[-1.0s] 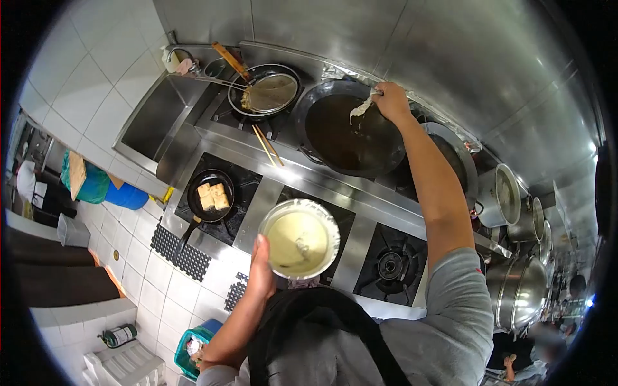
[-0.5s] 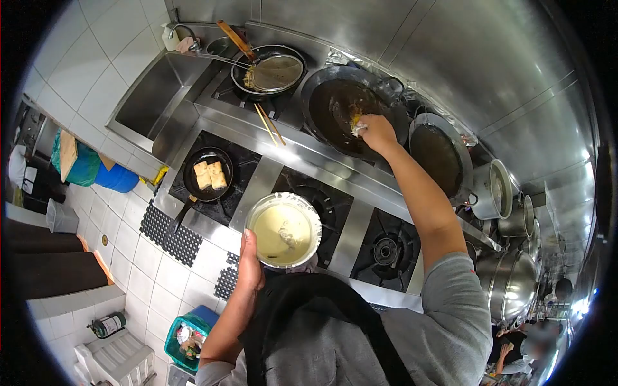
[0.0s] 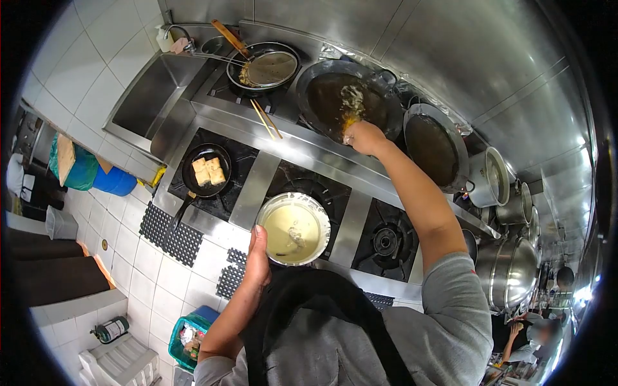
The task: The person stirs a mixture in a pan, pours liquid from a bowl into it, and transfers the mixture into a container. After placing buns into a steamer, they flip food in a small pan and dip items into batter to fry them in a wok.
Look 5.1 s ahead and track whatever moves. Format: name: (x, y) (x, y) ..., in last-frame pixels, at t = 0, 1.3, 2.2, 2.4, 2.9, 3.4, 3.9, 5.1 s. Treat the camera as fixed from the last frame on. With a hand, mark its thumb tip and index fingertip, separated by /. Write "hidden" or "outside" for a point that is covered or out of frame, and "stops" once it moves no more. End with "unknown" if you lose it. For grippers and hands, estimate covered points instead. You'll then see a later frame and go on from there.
metal bowl of batter: (293, 230) (335, 216) (338, 220) (337, 217) (338, 213) (344, 208) (350, 199) (327, 184)
battered shrimp: hidden hidden (334, 221) (333, 216) (343, 220) (348, 215) (359, 203) (351, 78)
left hand: (257, 226)/(267, 221) (306, 200)/(309, 195) (314, 205)/(315, 200) (313, 202)/(312, 197) (313, 198)/(313, 193) (318, 192)/(320, 189) (324, 182)/(328, 181) (291, 170)/(302, 172)
right hand: (350, 142)/(348, 140) (325, 234)/(323, 230) (334, 227)/(333, 216) (336, 222)/(337, 210) (344, 215)/(344, 203) (347, 217)/(350, 209) (368, 194)/(368, 185) (360, 65)/(360, 62)

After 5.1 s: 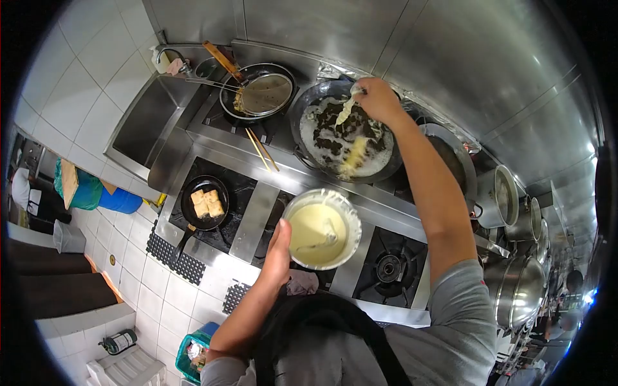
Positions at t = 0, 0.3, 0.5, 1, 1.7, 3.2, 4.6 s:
metal bowl of batter: (321, 230) (297, 253) (292, 259) (291, 265) (304, 263) (337, 203) (260, 259)
battered shrimp: (346, 110) (336, 127) (333, 140) (338, 140) (336, 146) stops
battered shrimp: (326, 238) (326, 238) (326, 238) (326, 238) (326, 238) (349, 194) (331, 114)
left hand: (282, 220)/(296, 215) (261, 247)/(275, 242) (257, 252)/(271, 248) (253, 261)/(269, 254) (266, 258)/(277, 248) (297, 186)/(316, 188) (220, 259)/(241, 251)
right hand: (356, 94)/(357, 89) (339, 122)/(340, 117) (334, 143)/(334, 137) (327, 165)/(325, 164) (306, 265)/(307, 258) (373, 180)/(370, 162) (338, 106)/(335, 101)

